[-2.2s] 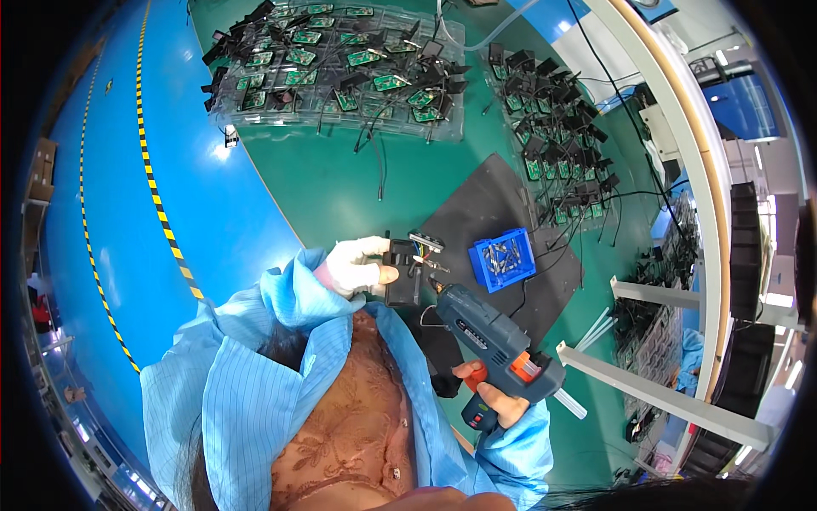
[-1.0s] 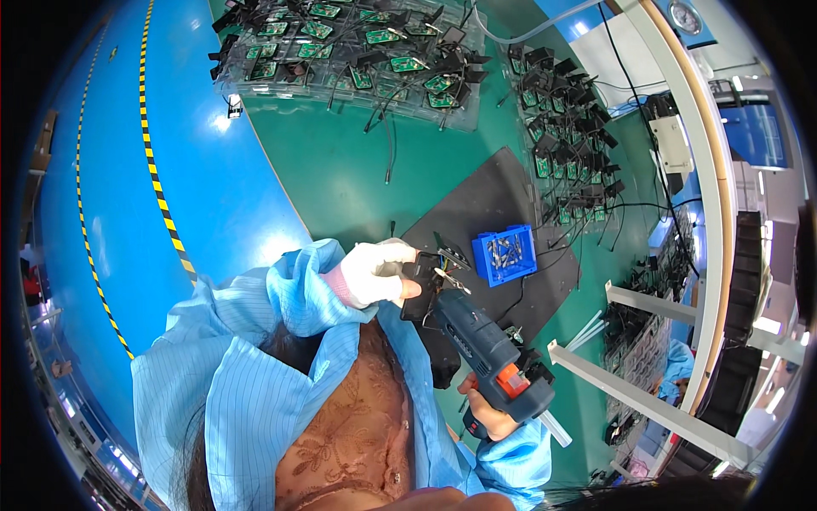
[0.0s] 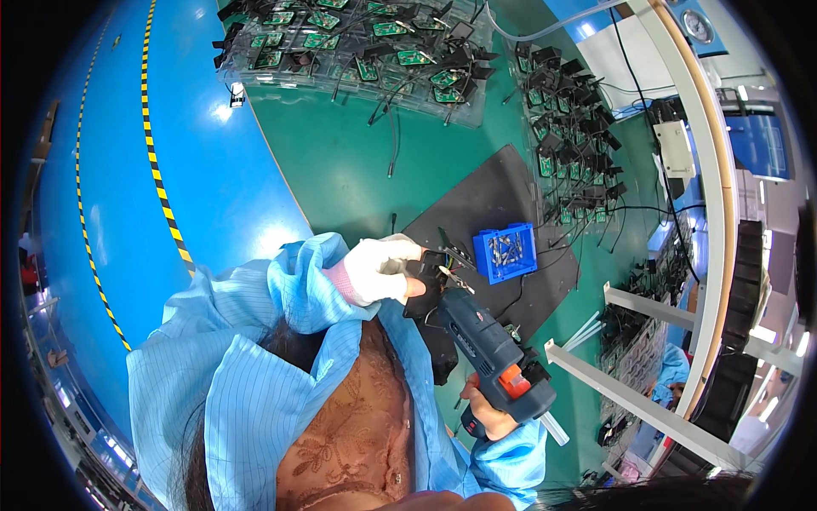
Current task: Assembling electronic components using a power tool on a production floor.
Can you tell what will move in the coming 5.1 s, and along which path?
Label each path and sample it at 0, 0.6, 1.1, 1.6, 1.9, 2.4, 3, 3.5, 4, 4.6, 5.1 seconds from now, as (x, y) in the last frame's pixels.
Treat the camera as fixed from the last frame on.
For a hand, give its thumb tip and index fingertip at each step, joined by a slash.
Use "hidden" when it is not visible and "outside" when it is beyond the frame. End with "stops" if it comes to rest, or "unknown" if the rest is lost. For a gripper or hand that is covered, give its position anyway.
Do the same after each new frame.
dark blue hot glue gun: (490, 349) (491, 349) (490, 350) (489, 350) (487, 350) (487, 345) (493, 336) (499, 307) (528, 331) (530, 305) (518, 295)
black display unit with circuit board and cable: (429, 276) (430, 276) (430, 277) (430, 278) (431, 278) (425, 272) (422, 265) (431, 221) (490, 152) (484, 147) (484, 147)
black display unit with circuit board and cable: (368, 69) (368, 69) (368, 69) (368, 69) (368, 69) (368, 69) (368, 69) (368, 69) (368, 69) (382, 61) (360, 58)
left hand: (415, 290)/(427, 262) (418, 290)/(431, 261) (415, 290)/(432, 262) (419, 290)/(428, 266) (419, 291)/(428, 266) (411, 288)/(426, 255) (410, 287)/(423, 254) (408, 242)/(421, 217) (472, 158)/(473, 155) (369, 68)/(368, 68) (340, 54)/(348, 56)
right hand: (475, 397)/(474, 384) (475, 397)/(475, 381) (474, 397)/(474, 384) (474, 396)/(476, 383) (471, 395)/(472, 383) (476, 391)/(475, 376) (482, 382)/(482, 367) (497, 351)/(479, 335) (515, 366)/(495, 349) (520, 341)/(501, 323) (510, 341)/(493, 322)

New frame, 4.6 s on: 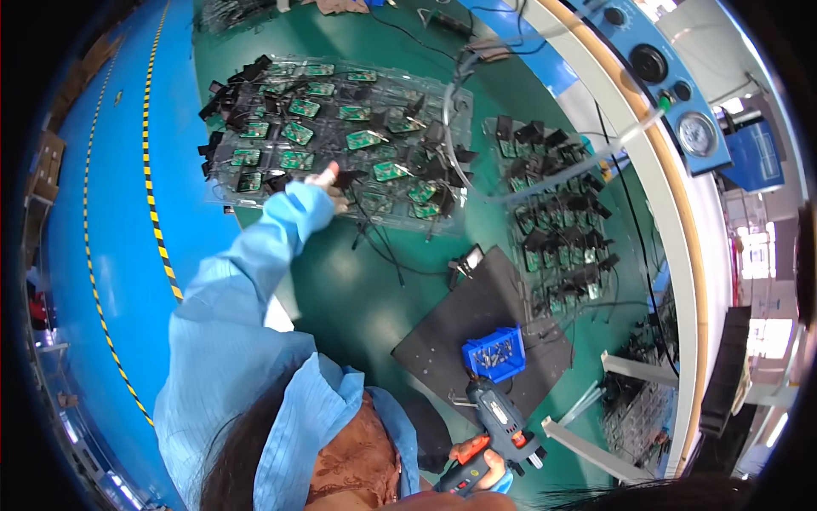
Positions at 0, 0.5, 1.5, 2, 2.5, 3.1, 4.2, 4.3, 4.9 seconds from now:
dark blue hot glue gun: (503, 424) (489, 421) (462, 443) (453, 454) (449, 452) (453, 453) (455, 455) (454, 456) (449, 452)
black display unit with circuit board and cable: (350, 184) (325, 190) (358, 344) (391, 381) (383, 378) (380, 378) (377, 382) stops
left hand: (340, 189)/(339, 184) (308, 182)/(316, 180) (341, 321)/(354, 308) (380, 374)/(391, 360) (377, 374)/(389, 361) (379, 378)/(390, 364) stops
right hand: (492, 456)/(477, 441) (482, 460)/(468, 444) (443, 489)/(441, 462) (426, 490)/(434, 466) (429, 488)/(429, 476) (434, 489)/(430, 480) (431, 494)/(433, 481) (427, 493)/(432, 479) (433, 479)/(440, 491)

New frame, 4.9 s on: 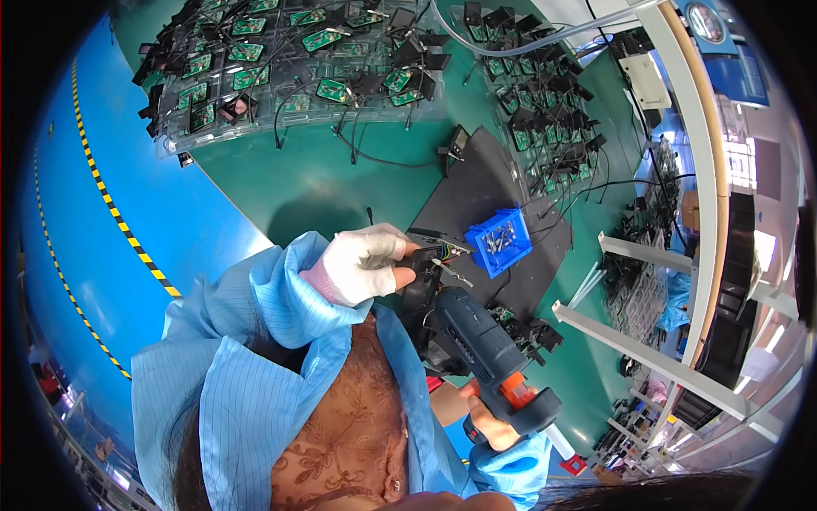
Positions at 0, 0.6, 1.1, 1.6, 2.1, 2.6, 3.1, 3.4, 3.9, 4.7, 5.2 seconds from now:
dark blue hot glue gun: (489, 349) (494, 341) (514, 329) (519, 358) (529, 357) (525, 353) (525, 346) (522, 347) (496, 356) stops
black display unit with circuit board and cable: (424, 268) (415, 262) (410, 238) (470, 182) (470, 190) stops
black display unit with circuit board and cable: (336, 91) (336, 91) (336, 91) (336, 91) (336, 91) (375, 87) (304, 85) (388, 235) (431, 270) (435, 275) (436, 276)
left hand: (405, 278)/(412, 254) (403, 281)/(402, 261) (394, 236)/(399, 227) (450, 190)/(448, 183) (435, 193)/(430, 180) (380, 88)/(379, 76) (276, 87)/(296, 77) (362, 245)/(388, 218) (403, 305)/(411, 255) (406, 313)/(422, 262) (411, 313)/(424, 261)
right hand: (478, 383)/(489, 395) (486, 393)/(486, 377) (514, 379)/(492, 362) (516, 398)/(506, 379) (520, 395)/(509, 377) (515, 391)/(500, 373) (512, 392)/(497, 370) (513, 404)/(502, 374) (485, 411)/(480, 388) (478, 404)/(480, 395) (493, 410)/(482, 397)

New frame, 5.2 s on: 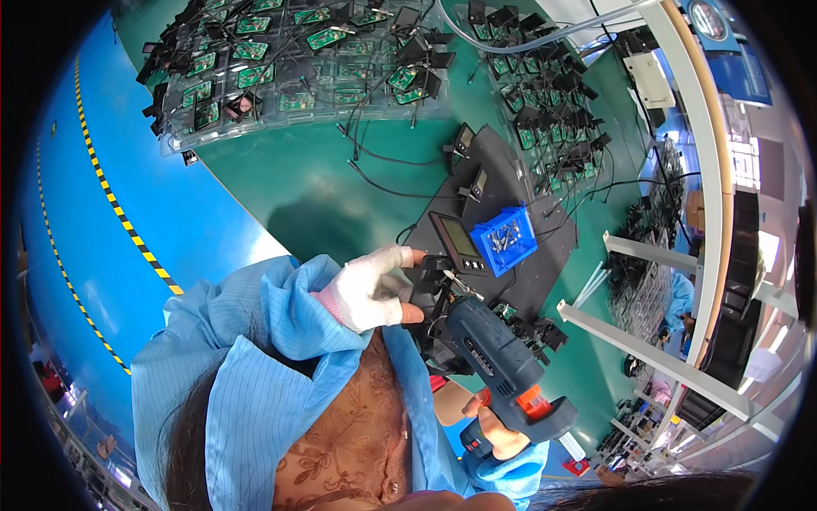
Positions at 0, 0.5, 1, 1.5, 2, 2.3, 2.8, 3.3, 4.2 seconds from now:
dark blue hot glue gun: (500, 363) (501, 364) (497, 362) (493, 361) (497, 358) (500, 353) (523, 333) (521, 338) (521, 324)
black display unit with circuit board and cable: (437, 275) (438, 274) (436, 275) (434, 274) (434, 273) (434, 272) (391, 194) (421, 143) (426, 139)
black display unit with circuit board and cable: (327, 37) (327, 37) (327, 37) (327, 37) (327, 37) (327, 37) (327, 37) (327, 37) (294, 35)
left hand: (410, 313)/(425, 260) (413, 315)/(424, 261) (411, 316)/(422, 263) (412, 318)/(419, 262) (409, 318)/(418, 263) (408, 317)/(415, 260) (385, 185)/(391, 178) (410, 145)/(403, 128) (266, 63)/(297, 36)
right hand: (493, 413)/(482, 400) (484, 411)/(479, 405) (477, 408)/(476, 403) (489, 407)/(480, 401) (497, 409)/(491, 396) (497, 406)/(492, 387) (521, 378)/(500, 364) (518, 380)/(498, 367) (515, 372)/(496, 353)

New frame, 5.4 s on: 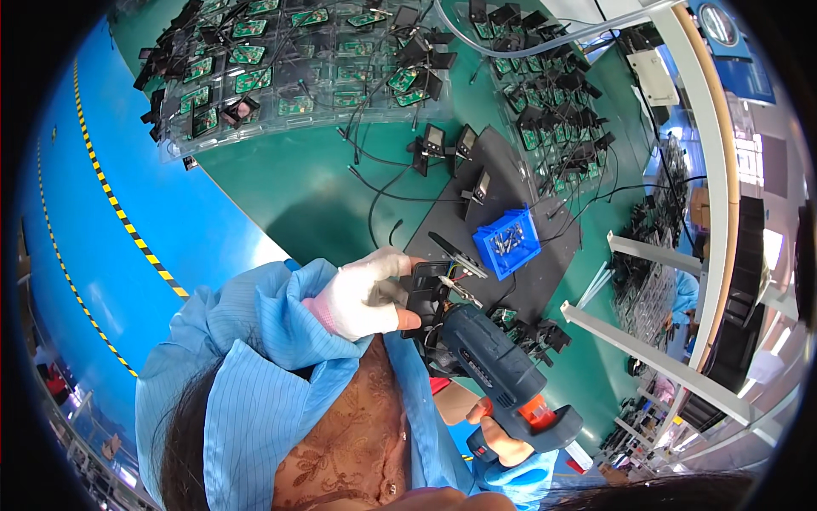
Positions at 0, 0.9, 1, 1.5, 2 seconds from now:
right hand: (499, 412)/(489, 409) (475, 422)/(482, 424) (470, 416)/(481, 419) (469, 420)/(483, 416) (478, 411)/(485, 410)

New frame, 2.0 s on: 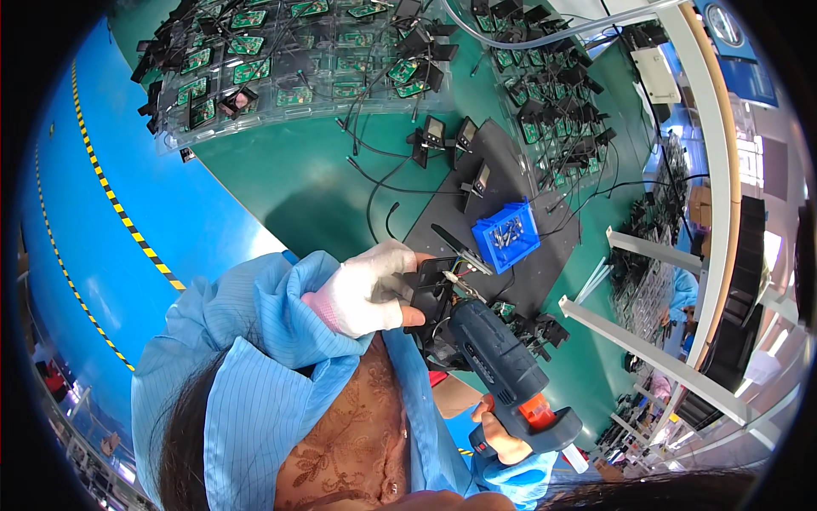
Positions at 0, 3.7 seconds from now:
black display unit with circuit board and cable: (435, 280) (439, 201)
black display unit with circuit board and cable: (405, 70) (228, 165)
left hand: (421, 321)/(431, 267) (228, 157)/(244, 143)

